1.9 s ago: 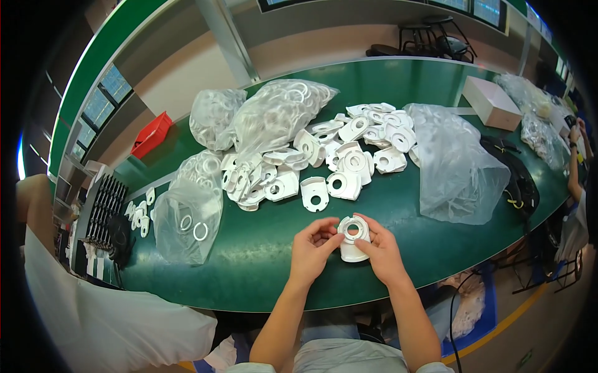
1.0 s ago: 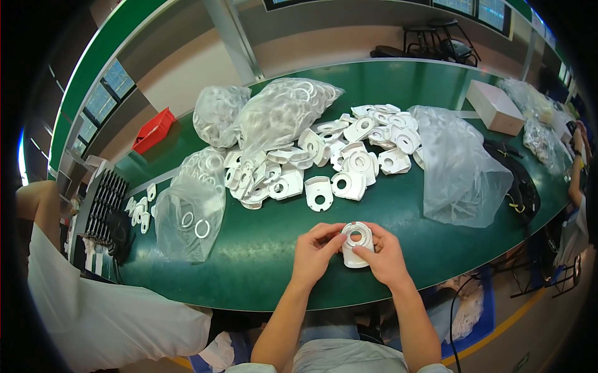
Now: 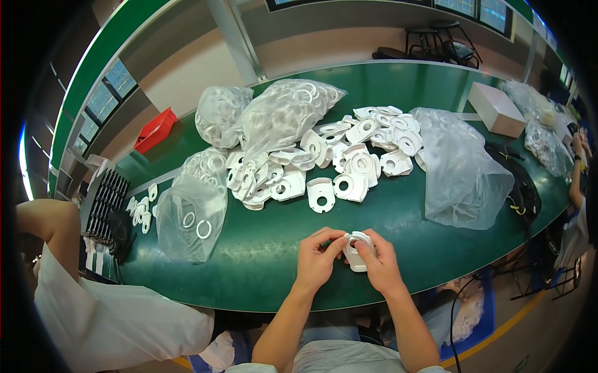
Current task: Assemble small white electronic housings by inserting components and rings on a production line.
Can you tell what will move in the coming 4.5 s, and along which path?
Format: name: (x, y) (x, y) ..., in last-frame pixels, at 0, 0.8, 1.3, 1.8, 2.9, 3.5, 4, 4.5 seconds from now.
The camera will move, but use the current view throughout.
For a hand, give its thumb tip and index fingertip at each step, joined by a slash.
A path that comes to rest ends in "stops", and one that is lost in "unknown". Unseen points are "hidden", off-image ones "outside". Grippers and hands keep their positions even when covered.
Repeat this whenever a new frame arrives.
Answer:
white plastic housing with round hole: (359, 251) (353, 267) (361, 251) (360, 251) (364, 245) stops
left hand: (345, 240)/(347, 235) (342, 250)/(346, 243) (348, 244)/(355, 235) (348, 244)/(353, 238) (352, 246)/(358, 227) (352, 244)/(355, 227) stops
right hand: (358, 241)/(353, 243) (354, 248)/(347, 261) (370, 232)/(360, 245) (368, 234)/(358, 247) (361, 250)/(360, 233) (362, 251)/(359, 238) stops

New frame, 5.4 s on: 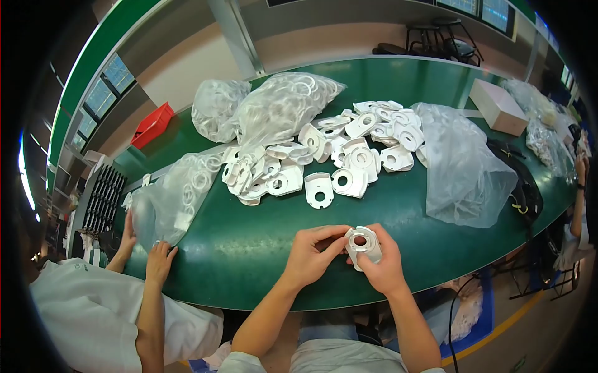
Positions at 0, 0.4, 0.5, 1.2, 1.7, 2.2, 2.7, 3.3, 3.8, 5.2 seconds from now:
white plastic housing with round hole: (363, 246) (361, 244) (359, 245) (356, 258) (354, 257) (347, 269) (273, 242) (262, 236) (187, 180) hidden
white C-shaped ring: (197, 225) (197, 225) (197, 225) (197, 225) (197, 225) (197, 225) (197, 225) (197, 225) (197, 225) (338, 231)
left hand: (346, 240)/(352, 229) (344, 239)/(347, 229) (340, 238)/(343, 228) (343, 248)/(348, 238) (353, 261)/(350, 237) (337, 254)/(334, 256) (258, 249)/(258, 244) (249, 242)/(248, 238) (182, 185)/(180, 186) (337, 226)/(336, 214)
right hand: (360, 252)/(356, 235) (359, 247)/(355, 234) (361, 241)/(354, 234) (358, 248)/(354, 247) (372, 229)/(360, 241) (365, 231)/(354, 246) (368, 227)/(354, 238) (360, 236)/(356, 243) (358, 238)/(354, 245) (454, 157)/(458, 157)

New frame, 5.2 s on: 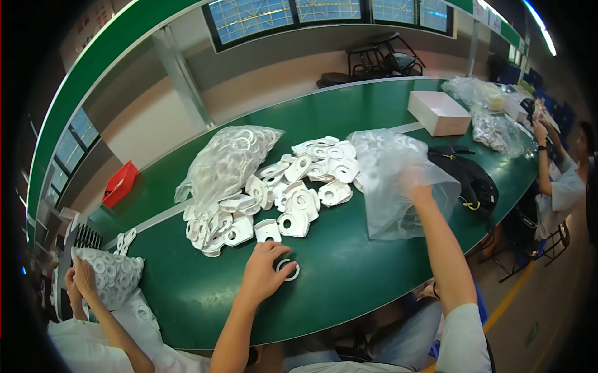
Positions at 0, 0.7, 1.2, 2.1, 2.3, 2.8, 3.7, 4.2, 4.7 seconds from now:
white plastic housing with round hole: (293, 223) (298, 253) (312, 255) (333, 237) (333, 238) (334, 236) (332, 253) (327, 258) (327, 255)
white C-shaped ring: (288, 269) hidden hidden (290, 268) (288, 274) (291, 252) (290, 239) (310, 249) (317, 254)
small round white insert: hidden (426, 212) (313, 266) (330, 245) (329, 245) (330, 244) (324, 255) (316, 253) (317, 251)
left hand: (291, 263)/(288, 253) (306, 250)/(295, 240) (304, 250)/(314, 242) (283, 262)/(280, 253) (288, 265)/(284, 260) (284, 249)/(285, 242) (282, 244)/(281, 239) (301, 255)/(300, 240) (307, 258)/(306, 248)
right hand: (399, 175)/(404, 173) (421, 223)/(431, 207) (321, 280)/(319, 259) (333, 245)/(332, 230) (332, 246)/(331, 229) (338, 238)/(334, 228) (342, 259)/(346, 246) (329, 265)/(339, 247) (333, 262)/(340, 245)

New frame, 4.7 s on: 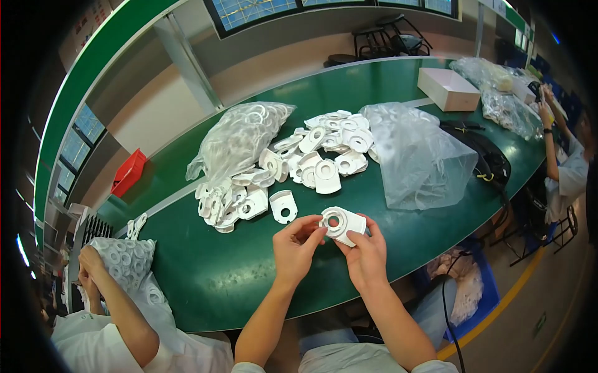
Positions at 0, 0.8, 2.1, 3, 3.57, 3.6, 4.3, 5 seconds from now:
white plastic housing with round hole: (344, 225) (345, 229) (345, 240) (336, 235) (341, 242) (341, 242) (328, 239) (139, 224)
white C-shaped ring: (335, 221) (336, 225) (336, 238) (334, 225) (339, 233) (339, 233) (327, 230) hidden
small round white insert: (334, 221) (337, 225) (337, 239) (334, 225) (339, 233) (339, 233) (327, 230) hidden
left hand: (324, 228)/(322, 218) (323, 230)/(324, 221) (326, 239)/(329, 225) (321, 229)/(324, 221) (328, 232)/(328, 231) (328, 233)/(328, 231) (319, 228)/(318, 228) (171, 236)/(167, 237)
right hand: (351, 232)/(357, 214) (349, 229)/(356, 217) (342, 229)/(341, 227) (346, 227)/(338, 222) (349, 226)/(340, 224) (349, 227)/(340, 224) (336, 248)/(331, 220) (343, 242)/(335, 234)

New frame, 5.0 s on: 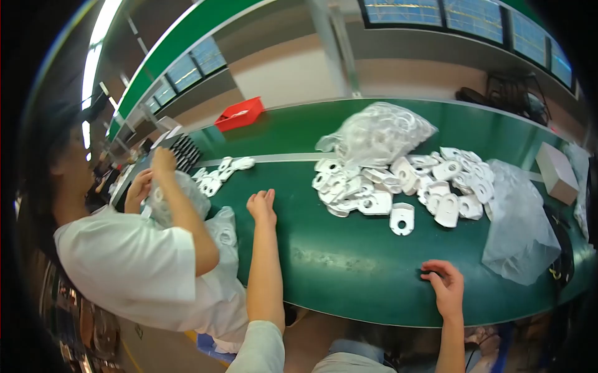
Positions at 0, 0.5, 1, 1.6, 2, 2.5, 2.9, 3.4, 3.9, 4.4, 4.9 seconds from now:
bunch of white C-shaped rings: hidden hidden hidden hidden hidden hidden hidden hidden hidden (333, 153) (320, 151)
left hand: (264, 190)/(258, 189) (403, 236)/(407, 226) (404, 237)/(408, 220) (350, 147)/(352, 145) (353, 141)/(350, 138) (329, 140)/(326, 137) (341, 149)/(342, 145) (341, 145)/(340, 139) (334, 146)/(333, 136) (327, 149)/(333, 139) (316, 142)/(311, 138)
right hand: (432, 273)/(429, 264) (424, 272)/(419, 267) (423, 273)/(419, 269) (427, 270)/(421, 267) (435, 271)/(430, 269) (506, 228)/(512, 219) (499, 220)/(505, 208) (500, 223)/(506, 212) (502, 218)/(507, 213) (500, 220)/(505, 214) (500, 224)/(504, 214)

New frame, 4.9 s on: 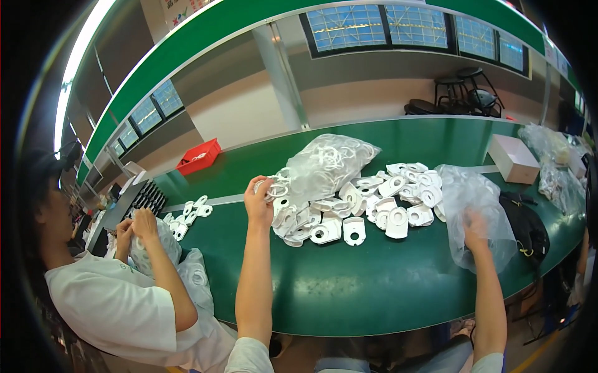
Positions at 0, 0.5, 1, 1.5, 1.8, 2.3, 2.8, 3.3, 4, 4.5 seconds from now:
bunch of white C-shaped rings: (274, 187) (272, 187) (281, 199) (265, 195) (275, 235) (320, 257) stops
left hand: (269, 180)/(265, 177) (267, 179)/(264, 176) (284, 200)/(282, 190) (260, 198)/(257, 196) (276, 232)/(273, 228) (325, 280)/(322, 259) (312, 210)/(296, 197) (290, 193)/(292, 192) (298, 187)/(299, 183) (298, 191)/(299, 188)
right hand: (463, 222)/(466, 212) (462, 225)/(464, 215) (460, 228)/(463, 216) (463, 229)/(466, 218) (464, 227)/(466, 218) (468, 232)/(469, 218) (384, 217)/(384, 209) (319, 181)/(316, 177) (319, 179)/(312, 176) (313, 178)/(313, 173)

